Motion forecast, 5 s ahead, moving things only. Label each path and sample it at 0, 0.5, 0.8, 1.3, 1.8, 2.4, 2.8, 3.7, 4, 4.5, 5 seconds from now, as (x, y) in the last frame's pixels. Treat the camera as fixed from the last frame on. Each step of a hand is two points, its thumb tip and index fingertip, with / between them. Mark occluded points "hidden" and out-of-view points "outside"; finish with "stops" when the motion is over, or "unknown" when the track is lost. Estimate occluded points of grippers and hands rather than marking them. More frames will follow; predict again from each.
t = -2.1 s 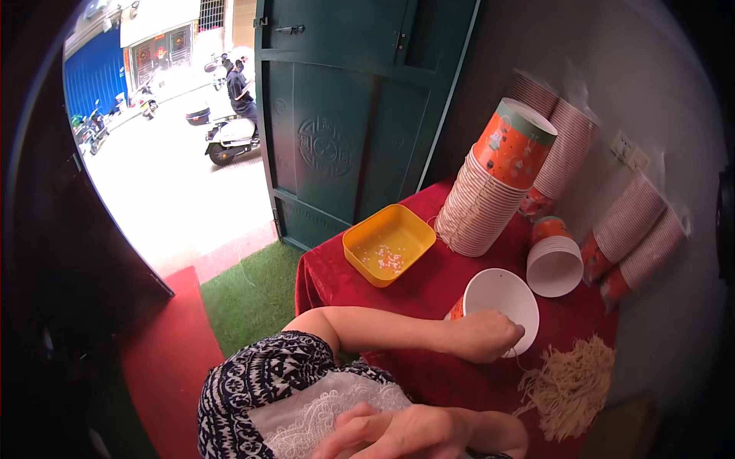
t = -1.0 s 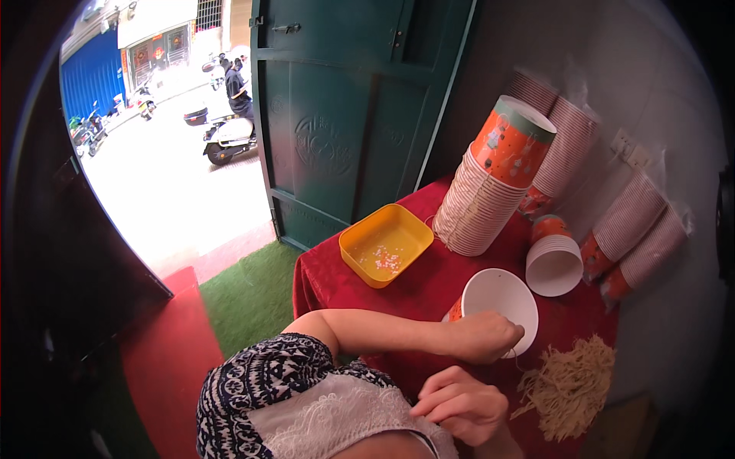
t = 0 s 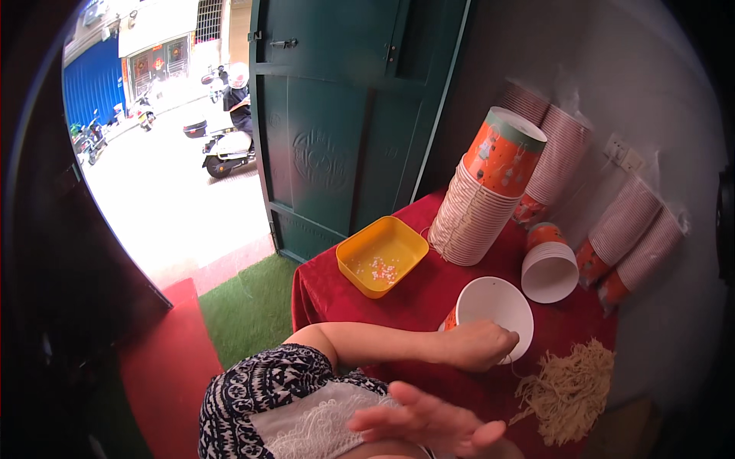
piece of tan twine: (512, 369) (513, 369) (513, 368) (513, 369) (513, 368) (511, 367) (511, 364) (508, 351) stops
right hand: (450, 434)/(427, 451) (470, 435)/outside (493, 434)/outside (504, 455)/outside outside (462, 437)/(434, 412) (496, 382)/(511, 377) (502, 360)/(507, 345) (499, 359)/(505, 357) (497, 368)/(503, 363) (490, 374)/(498, 367)

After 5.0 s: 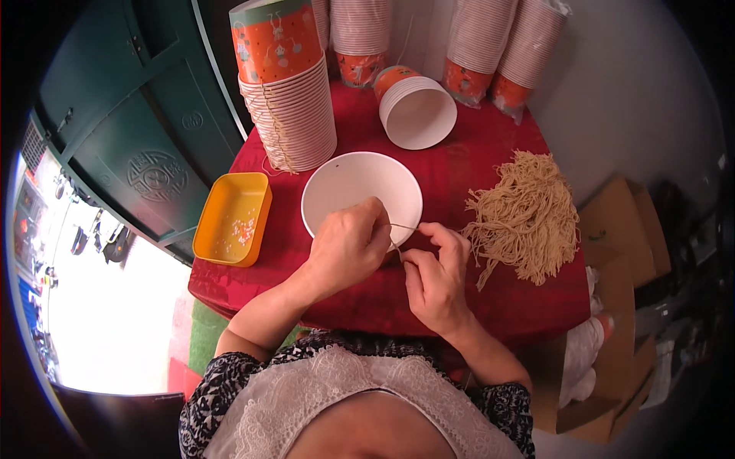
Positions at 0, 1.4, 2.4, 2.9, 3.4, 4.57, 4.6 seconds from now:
piece of tan twine: (404, 227) (419, 224) (400, 244) (400, 245) (407, 244) (401, 244) (401, 244)
left hand: (382, 228)/(378, 226) (379, 221)/(376, 222) (380, 253)/(382, 245) stops
right hand: (410, 263)/(410, 252) (400, 250)/(404, 250) (407, 241)/(408, 243) (405, 242)/(412, 238) (406, 246)/(415, 242) (400, 246)/(407, 243) (400, 246)/(406, 242)

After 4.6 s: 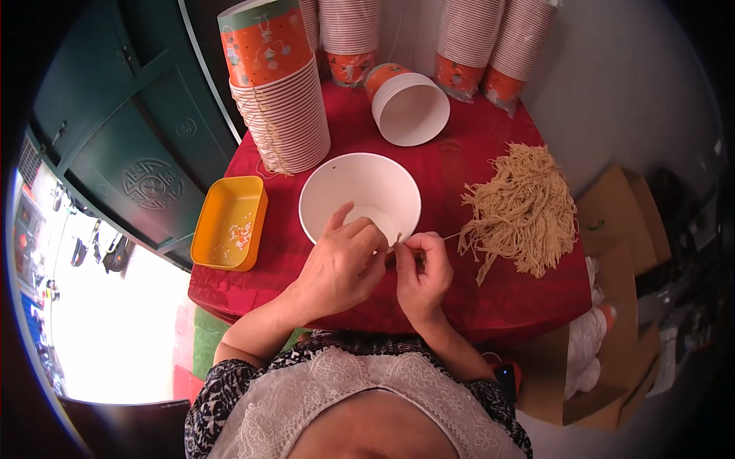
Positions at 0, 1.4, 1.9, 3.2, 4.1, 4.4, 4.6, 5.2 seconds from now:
orange paper bucket with white inside: (359, 204) (360, 204) (360, 205) (361, 207) (405, 325) (385, 355) (379, 288) (394, 229)
piece of tan twine: (397, 242) (394, 242) (397, 245) (403, 248) (465, 263) (446, 244) (413, 189) (477, 193)
left hand: (375, 257)/(378, 250) (377, 245)/(381, 239) (379, 254)/(385, 248) (376, 245)/(377, 246) (322, 346)/(333, 256) (340, 368)/(344, 321) (365, 325)/(352, 287) (384, 274)/(376, 258)
right hand: (397, 244)/(403, 240) (399, 246)/(399, 245) (400, 247)/(401, 249) (410, 247)/(422, 248) (440, 237)/(445, 256) (432, 213)/(432, 234) (472, 193)/(465, 194) (523, 221)/(524, 222)

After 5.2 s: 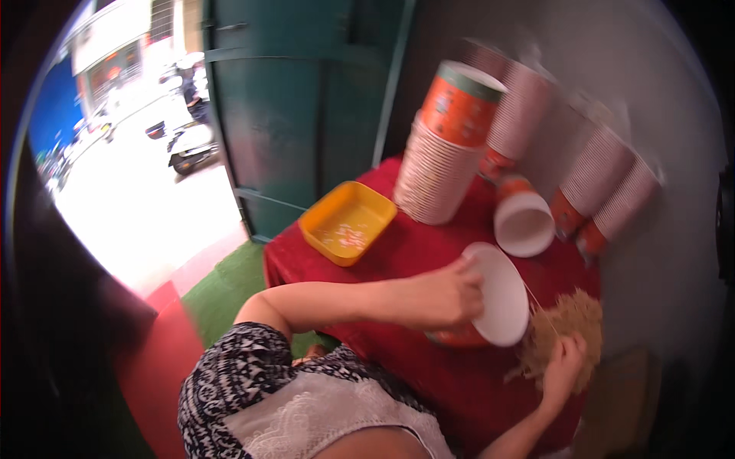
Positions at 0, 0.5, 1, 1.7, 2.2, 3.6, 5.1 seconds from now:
orange paper bucket with white inside: (482, 301) (471, 279) (475, 279) (475, 279) (475, 279) (470, 277) (483, 278)
piece of tan twine: (540, 308) (506, 315) (500, 306) stops
left hand: (457, 330)/(460, 314) (443, 313)/(454, 296) (454, 352)/(459, 334) (462, 345)/(462, 338) (471, 282)/(476, 279) (476, 305)/(474, 306) (487, 319)/(488, 314)
right hand: (562, 342)/(561, 344) (534, 347)/(517, 357) (525, 328)/(515, 332) (470, 347)/(472, 344) (481, 332)/(487, 340) (482, 322)/(485, 324) (488, 328)/(487, 332)

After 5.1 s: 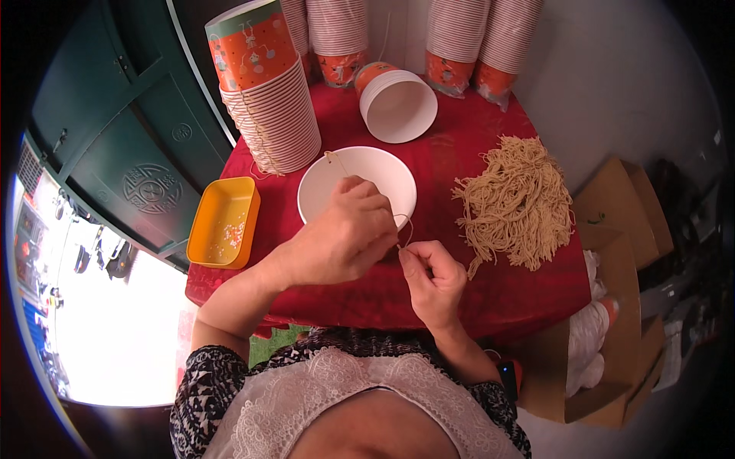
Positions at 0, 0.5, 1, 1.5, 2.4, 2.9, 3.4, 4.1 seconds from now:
piece of tan twine: (407, 218) (406, 219) (406, 218) (405, 221) (399, 222) (385, 212) (391, 223) (398, 225)
left hand: (389, 244)/(386, 239) (376, 226)/(381, 222) (381, 236)/(394, 228) (383, 237)/(382, 237) (387, 230)/(384, 234) (396, 230)/(390, 231) stops
right hand: (402, 249)/(405, 254) (399, 247)/(402, 252) (397, 241)/(401, 245) (394, 243)/(399, 239) (408, 242)/(409, 236) (398, 211)/(392, 199) (565, 261)/(581, 249) (401, 236)/(405, 225)

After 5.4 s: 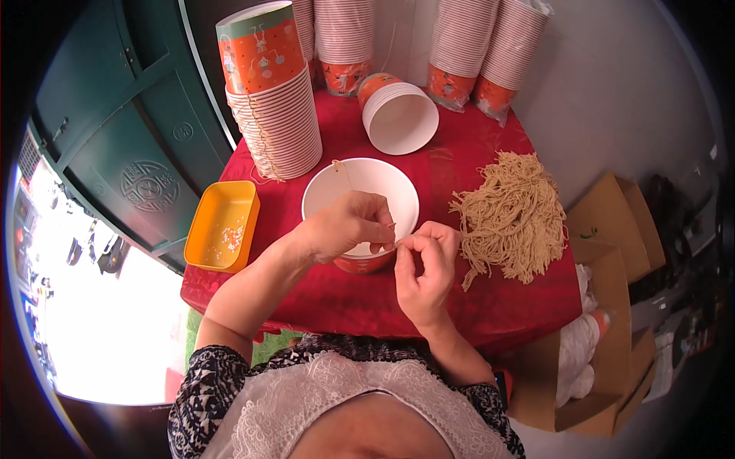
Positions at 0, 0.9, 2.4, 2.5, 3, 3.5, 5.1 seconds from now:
left hand: (390, 240)/(387, 236) (384, 238)/(382, 234) (384, 234)/(377, 230) (385, 230)/(378, 227) (380, 220)/(372, 221) (381, 229)/(378, 223) (367, 245)/(375, 238)
right hand: (401, 247)/(404, 246) (398, 244)/(396, 231) (395, 242)/(401, 239) (397, 241)/(404, 239) (407, 261)/(405, 259) (389, 251)/(394, 248) (386, 251)/(385, 250)

